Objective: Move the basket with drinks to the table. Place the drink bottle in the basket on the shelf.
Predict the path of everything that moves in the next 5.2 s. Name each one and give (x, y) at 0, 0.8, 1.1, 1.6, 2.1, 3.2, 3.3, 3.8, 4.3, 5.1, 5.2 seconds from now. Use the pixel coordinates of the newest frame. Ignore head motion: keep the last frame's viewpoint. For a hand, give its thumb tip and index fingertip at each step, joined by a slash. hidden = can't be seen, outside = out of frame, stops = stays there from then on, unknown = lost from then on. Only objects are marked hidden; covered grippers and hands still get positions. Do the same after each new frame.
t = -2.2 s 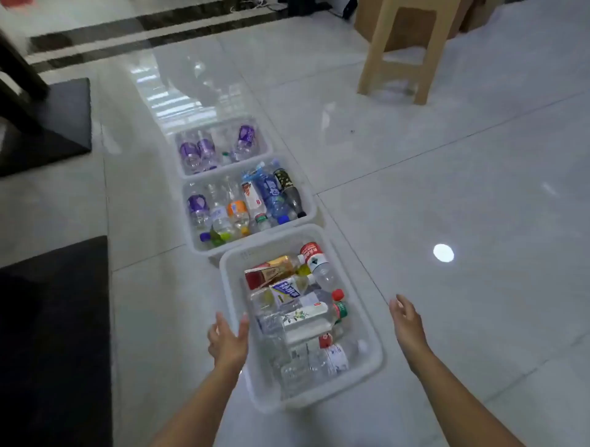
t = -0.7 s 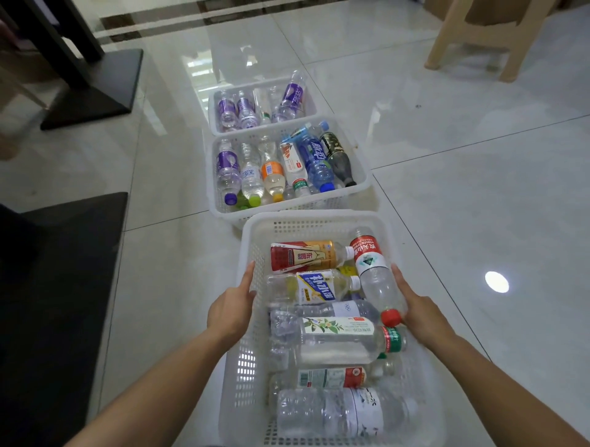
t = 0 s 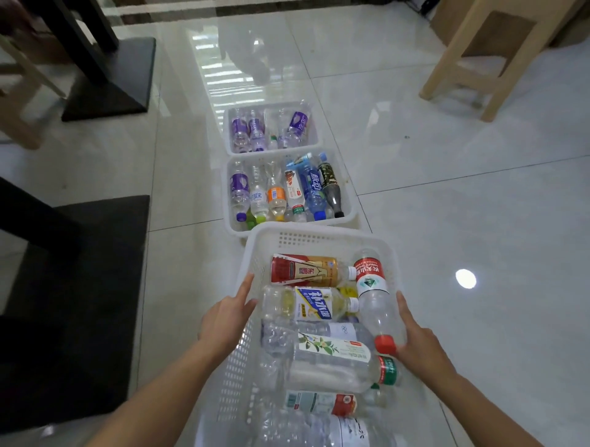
green-capped water bottle: (312, 333) hidden hidden hidden hidden outside outside outside stops

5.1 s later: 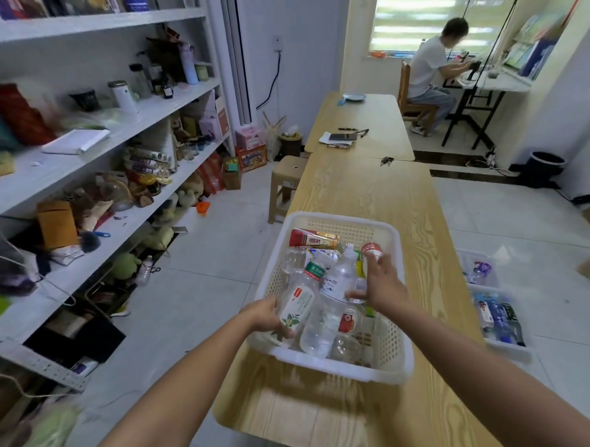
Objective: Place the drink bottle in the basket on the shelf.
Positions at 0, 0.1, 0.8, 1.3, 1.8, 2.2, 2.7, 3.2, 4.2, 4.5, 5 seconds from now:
tea bottle with white leaf-print label: (301, 300) (297, 299) (293, 291) (373, 294) hidden hidden hidden hidden hidden hidden hidden
white-capped water bottle with white and blue label: (330, 302) (325, 302) (331, 302) (421, 356) hidden hidden hidden hidden hidden hidden hidden
left hand: (295, 338)/(283, 311) (301, 339)/(289, 311) (297, 325)/(297, 297) (357, 334)/(368, 314) unknown
right hand: (347, 292)/(365, 253) (336, 282)/(361, 281) (307, 330)/(331, 310) (371, 375)/(410, 353) unknown

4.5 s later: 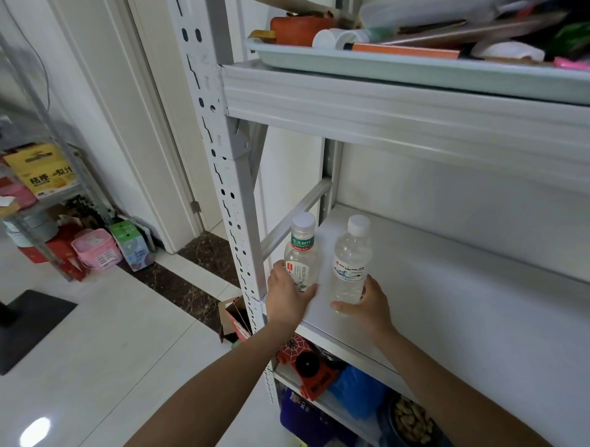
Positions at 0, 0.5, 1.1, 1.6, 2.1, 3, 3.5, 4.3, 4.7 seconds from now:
white-capped water bottle with white and blue label: (350, 263) (333, 263) stops
left hand: (316, 285)/(287, 266) (304, 281)/(281, 261) (285, 322)/(263, 291) outside unknown
right hand: (330, 305)/(350, 285) (320, 307)/(332, 281) (340, 365)/(352, 312) outside unknown

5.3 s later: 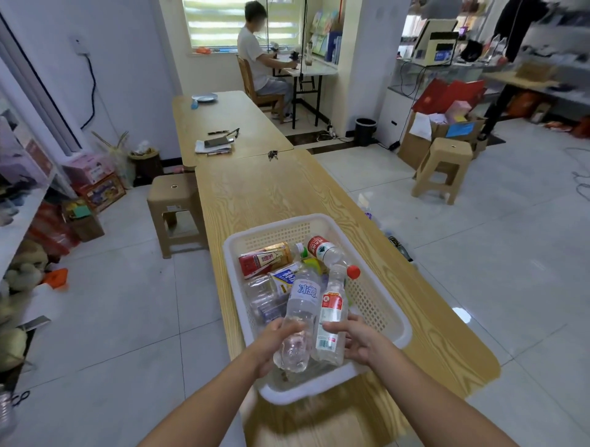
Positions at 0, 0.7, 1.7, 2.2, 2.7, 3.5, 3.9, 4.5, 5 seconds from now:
green-capped water bottle: (301, 315) (495, 344) hidden hidden hidden hidden hidden hidden hidden
tea bottle with cream and red label: (331, 316) (560, 383) hidden hidden hidden hidden hidden hidden hidden
left hand: (309, 328)/(305, 324) (487, 381)/(483, 356) unknown
right hand: (320, 332)/(334, 315) (520, 399)/(526, 375) unknown

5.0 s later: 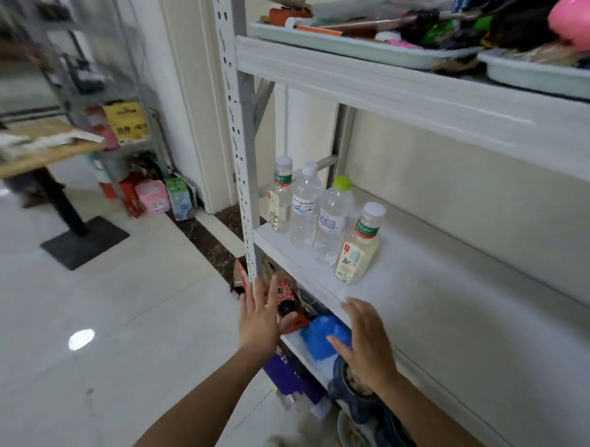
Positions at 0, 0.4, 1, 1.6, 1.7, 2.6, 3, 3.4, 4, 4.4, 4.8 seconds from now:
left hand: (297, 307)/(272, 273) outside unknown
right hand: (328, 335)/(341, 303) outside/(183, 378) unknown

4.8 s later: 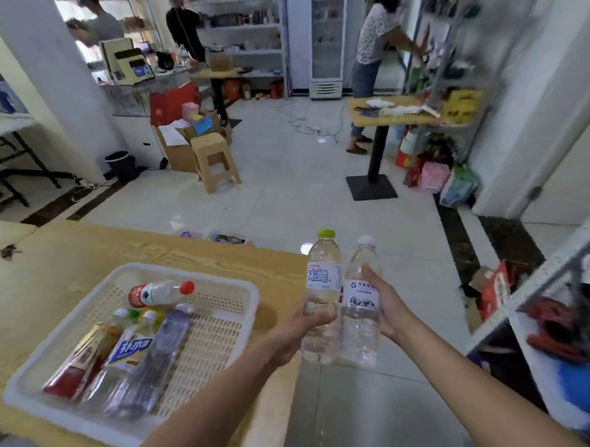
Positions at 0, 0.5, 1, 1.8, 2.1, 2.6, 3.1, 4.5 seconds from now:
green-capped water bottle: (322, 297) outside outside outside outside outside outside outside
white-capped water bottle with black-print label: (361, 302) outside outside outside outside outside outside outside
left hand: (337, 317)/(327, 304) outside outside outside outside outside outside outside
right hand: (360, 268)/(344, 280) outside outside outside outside outside outside outside

